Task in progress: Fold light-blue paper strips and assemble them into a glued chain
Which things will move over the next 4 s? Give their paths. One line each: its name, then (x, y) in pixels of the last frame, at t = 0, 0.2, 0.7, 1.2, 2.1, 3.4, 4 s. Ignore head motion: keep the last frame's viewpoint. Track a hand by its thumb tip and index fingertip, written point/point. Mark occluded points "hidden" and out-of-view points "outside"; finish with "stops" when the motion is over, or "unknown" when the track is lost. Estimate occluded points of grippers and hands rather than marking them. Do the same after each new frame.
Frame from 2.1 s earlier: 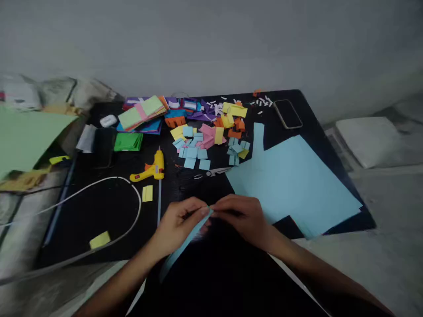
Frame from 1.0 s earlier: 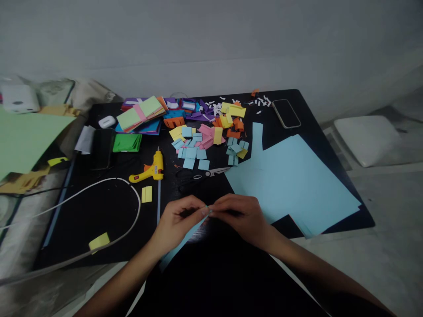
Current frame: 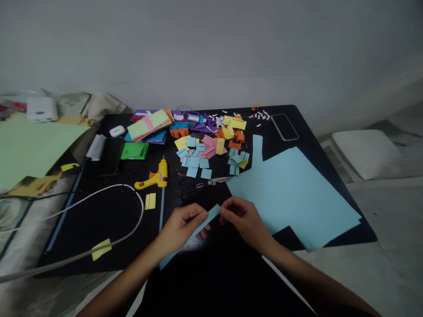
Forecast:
light-blue paper strip: (192, 235) (194, 234) (195, 227) (194, 219) (195, 215) (201, 210) (202, 211)
left hand: (211, 213)/(208, 222) (210, 216)/(210, 227) (204, 216)/(202, 227) (199, 215)/(196, 226) (192, 214)/(189, 221) (188, 221)/(197, 214) (187, 229)/(198, 213)
right hand: (218, 209)/(221, 212) (214, 214)/(216, 211) (212, 207)/(217, 213) (209, 213)/(215, 217) (213, 211)/(215, 215) (215, 214)/(210, 215) (217, 224)/(207, 211)

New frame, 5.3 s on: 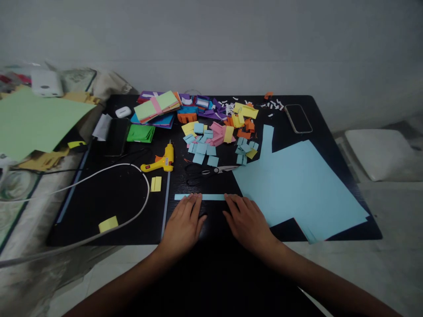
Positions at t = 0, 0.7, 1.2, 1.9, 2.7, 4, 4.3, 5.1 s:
left hand: (204, 214)/(203, 195) (184, 210)/(194, 202) (177, 205)/(184, 200) (179, 205)/(184, 203) (177, 214)/(186, 203) (191, 218)/(205, 203) (191, 219)/(204, 202) (184, 214)/(191, 202)
right hand: (226, 209)/(224, 195) (205, 206)/(196, 203) (197, 201)/(196, 204) (191, 202)/(191, 205) (193, 202)/(190, 203) (222, 208)/(212, 201) (222, 212)/(212, 202) (231, 205)/(225, 200)

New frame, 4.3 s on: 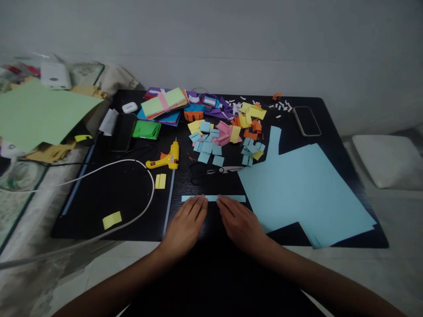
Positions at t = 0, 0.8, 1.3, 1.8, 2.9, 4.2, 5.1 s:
light-blue paper strip: (213, 198) (213, 198) (212, 199) (206, 198) (207, 194) (211, 194) (222, 121)
left hand: (194, 217)/(207, 201) (187, 212)/(194, 201) (187, 200)/(190, 195) (193, 192)/(193, 192) (193, 186)/(192, 190) (183, 187)/(182, 193) (216, 128)/(212, 128)
right hand: (225, 212)/(216, 202) (235, 206)/(229, 200) (237, 199)/(232, 196) (203, 200)/(202, 207) (210, 199)/(214, 211) (236, 195)/(238, 206) (249, 119)/(244, 103)

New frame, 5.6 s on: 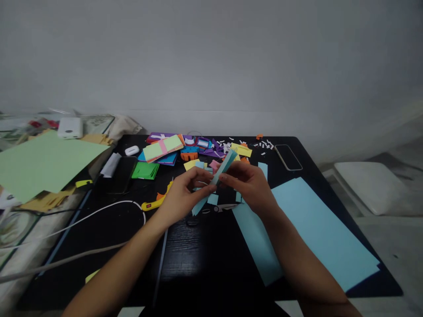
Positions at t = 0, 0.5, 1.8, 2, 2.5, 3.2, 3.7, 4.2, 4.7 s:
light-blue paper strip: (215, 180) (215, 189) (221, 177) (224, 178) (223, 175) (218, 187) (212, 200) stops
left hand: (218, 186)/(213, 179) (218, 188)/(212, 182) (220, 197)/(217, 205) (221, 192)/(215, 206) (219, 190)/(215, 201) (213, 185)/(210, 181) (208, 182)/(211, 177) (209, 184)/(212, 178) (209, 186)/(210, 182)
right hand: (218, 176)/(217, 169) (211, 180)/(217, 178) (218, 175)/(215, 172) (223, 170)/(223, 175) (225, 169)/(227, 168) (216, 177)/(224, 175) (210, 188)/(214, 177) (213, 185)/(215, 178) (213, 185)/(215, 176)

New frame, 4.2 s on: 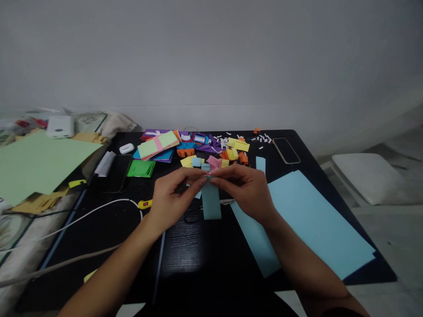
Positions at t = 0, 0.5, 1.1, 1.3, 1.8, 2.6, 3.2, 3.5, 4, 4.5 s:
light-blue paper strip: (211, 196) (210, 196) (210, 197) (206, 194) (190, 177) (194, 173) (201, 170) (202, 170) (205, 171) (204, 190)
left hand: (205, 180)/(208, 174) (205, 182)/(206, 178) (205, 183)/(207, 187) (197, 175)/(198, 181) (173, 161)/(174, 166) (174, 158)/(172, 164) (185, 163)/(185, 161) (187, 165)/(185, 155) (190, 168)/(189, 159) (200, 188)/(199, 188)
right hand: (208, 181)/(211, 174) (209, 181)/(211, 172) (205, 186)/(212, 174) (204, 192)/(212, 184) (203, 191)/(214, 193) (207, 183)/(216, 168) (219, 172)/(224, 160) (216, 174)/(221, 162) (218, 175)/(225, 169) (211, 180)/(215, 180)

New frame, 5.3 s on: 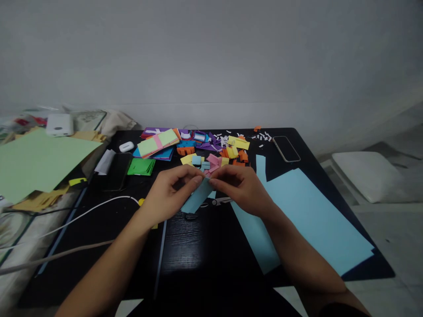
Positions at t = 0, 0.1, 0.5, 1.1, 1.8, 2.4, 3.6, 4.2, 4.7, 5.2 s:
light-blue paper strip: (198, 195) (200, 198) (204, 205) (206, 208) (201, 204) (201, 202) (203, 198) (215, 191) (206, 185) (204, 185)
left hand: (204, 178)/(206, 180) (205, 179)/(206, 181) (204, 182)/(207, 183) (203, 186)/(207, 182) (200, 177)/(204, 182) (203, 180)/(203, 184) (207, 180)/(206, 182) (191, 175)/(191, 177) (204, 179)/(200, 179) (204, 181)/(200, 182)
right hand: (207, 182)/(209, 183) (206, 181)/(208, 183) (206, 183)/(207, 185) (204, 183)/(206, 186) (206, 183)/(207, 184) (207, 184)/(207, 185) (203, 186)/(207, 187) (214, 177)/(215, 179) (209, 176)/(212, 176) (201, 199)/(208, 189)

